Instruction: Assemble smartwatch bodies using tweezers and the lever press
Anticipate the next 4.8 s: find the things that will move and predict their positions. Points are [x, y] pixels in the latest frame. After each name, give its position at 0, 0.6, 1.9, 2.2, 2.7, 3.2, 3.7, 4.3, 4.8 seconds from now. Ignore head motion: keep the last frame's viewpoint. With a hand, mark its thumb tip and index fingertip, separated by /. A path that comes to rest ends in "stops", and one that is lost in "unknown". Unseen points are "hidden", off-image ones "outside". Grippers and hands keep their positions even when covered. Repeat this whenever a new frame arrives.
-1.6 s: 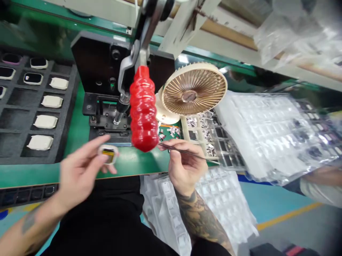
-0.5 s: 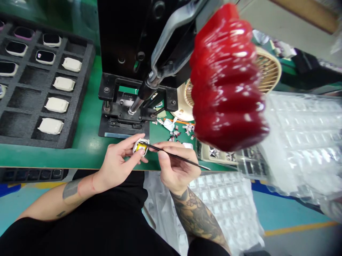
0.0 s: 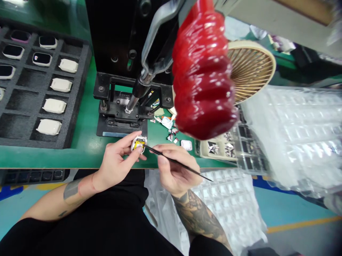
black tweezers: [179, 164] [174, 155] [189, 152] outside [156, 144] stops
white smartwatch body: [139, 144] [139, 145] [137, 142] [138, 145] [140, 150] [139, 147] [145, 155] [142, 155] [136, 149]
left hand: [144, 149]/[143, 131] [143, 150]/[143, 132] [135, 142]/[138, 129] [142, 148]/[138, 131] [143, 153]/[141, 144] [141, 151]/[136, 141] [148, 158]/[149, 157] [146, 156]/[144, 158] [144, 151]/[136, 143]
right hand: [158, 155]/[164, 153] [157, 151]/[160, 148] [186, 154]/[186, 153] outside [174, 146]/[168, 140] [222, 136]/[218, 137] [165, 153]/[168, 149] [140, 163]/[143, 149] [165, 179]/[171, 171]

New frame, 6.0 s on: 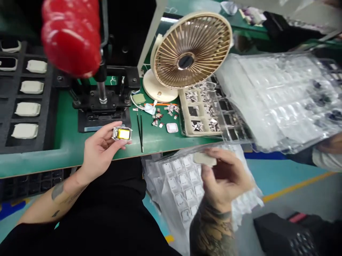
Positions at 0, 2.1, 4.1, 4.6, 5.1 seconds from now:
red-handled press lever: [72, 34] hidden hidden [59, 77] [59, 77]
white smartwatch body: [122, 134] [91, 140] [98, 110] hidden hidden
white smartwatch body: hidden [86, 109] outside stops
left hand: [128, 138]/[122, 122] [96, 147]/[90, 132] outside unknown
right hand: [200, 162]/[207, 155] [111, 125]/[99, 117] unknown

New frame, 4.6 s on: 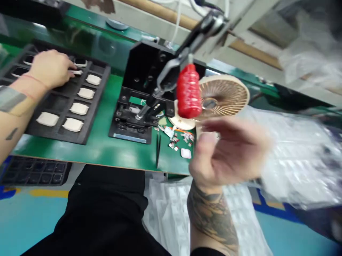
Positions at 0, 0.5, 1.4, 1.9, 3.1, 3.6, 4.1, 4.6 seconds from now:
black tweezers: [158, 150] [169, 153] [168, 153] [176, 159] [163, 154] stops
white smartwatch body: hidden hidden [139, 146] [137, 143] [137, 154] [136, 154] [138, 151] [138, 148]
tiny watch button part: hidden hidden hidden hidden hidden hidden [226, 135] [198, 153]
right hand: [194, 134]/[209, 121] [168, 151]/[161, 145] [153, 150]/[154, 145] [161, 155]/[160, 150] [183, 148]/[175, 142] [211, 128]/[206, 125] [222, 132]/[215, 130] [189, 149]/[188, 150]

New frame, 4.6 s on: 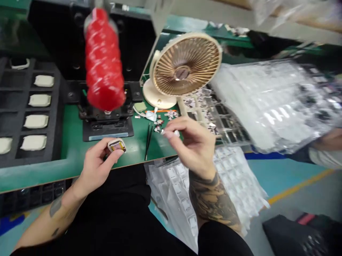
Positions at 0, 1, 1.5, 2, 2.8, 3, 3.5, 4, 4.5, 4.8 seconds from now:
red-handled press lever: [104, 62] [104, 62] [104, 62] [104, 62] [104, 62] [104, 62] [147, 61] hidden hidden hidden
white smartwatch body: hidden hidden hidden hidden hidden hidden hidden [99, 121] [107, 125] [122, 131]
white smartwatch body: [116, 146] [115, 153] [113, 148] [115, 148] [107, 142] [108, 143] [102, 140] [98, 150] [88, 141] [108, 123]
white watch back cover: hidden hidden hidden [182, 152] [108, 143] [109, 144] hidden hidden hidden hidden
left hand: [120, 150]/[119, 148] [121, 155]/[121, 151] [120, 151]/[114, 136] [117, 147]/[116, 139] [105, 144]/[106, 137] [107, 147]/[108, 138] [101, 143]/[102, 128] [103, 154]/[95, 144] [90, 147]/[88, 133] [103, 129]/[110, 123]
right hand: [166, 131]/[165, 133] [136, 167]/[137, 167] [190, 168]/[191, 161] [176, 155]/[178, 149] [115, 145]/[109, 129] [115, 144]/[109, 138] [120, 126]/[117, 76] unknown

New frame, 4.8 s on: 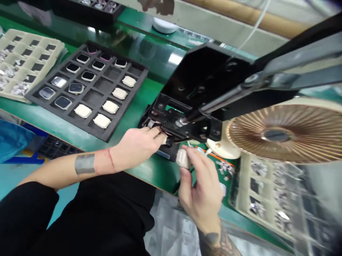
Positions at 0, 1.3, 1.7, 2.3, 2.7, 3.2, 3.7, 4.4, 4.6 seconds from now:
black tweezers: [177, 188] [177, 188] [177, 188] [240, 202] [218, 198] [208, 189] [218, 201] hidden outside
white smartwatch body: [182, 158] [95, 99] stops
white smartwatch body: [121, 63] [121, 63] [123, 65] [145, 113] [168, 163] [167, 165] [165, 159] [165, 162] [165, 165]
left hand: [155, 141]/[162, 139] [99, 83]/[107, 81] [135, 54]/[121, 63] unknown

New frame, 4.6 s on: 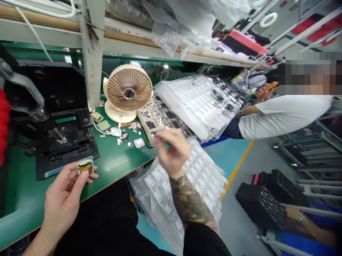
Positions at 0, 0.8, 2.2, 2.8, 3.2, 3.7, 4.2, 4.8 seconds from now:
black tweezers: [186, 128] [114, 157] stops
white smartwatch body: [85, 169] [88, 171] [90, 180] [84, 177] [80, 176] [63, 173] [54, 171] [56, 175]
white watch back cover: hidden hidden hidden hidden [159, 171] [118, 160] [60, 182] [65, 175]
left hand: [88, 168]/[87, 162] [91, 174]/[88, 166] [91, 180]/[98, 179] unknown
right hand: [156, 137]/[154, 134] [149, 111]/[147, 110] [89, 187]/[104, 170] [160, 172]/[157, 169] [157, 175]/[155, 170] [123, 169]/[116, 160] [69, 187]/[47, 181] [73, 170]/[69, 162]

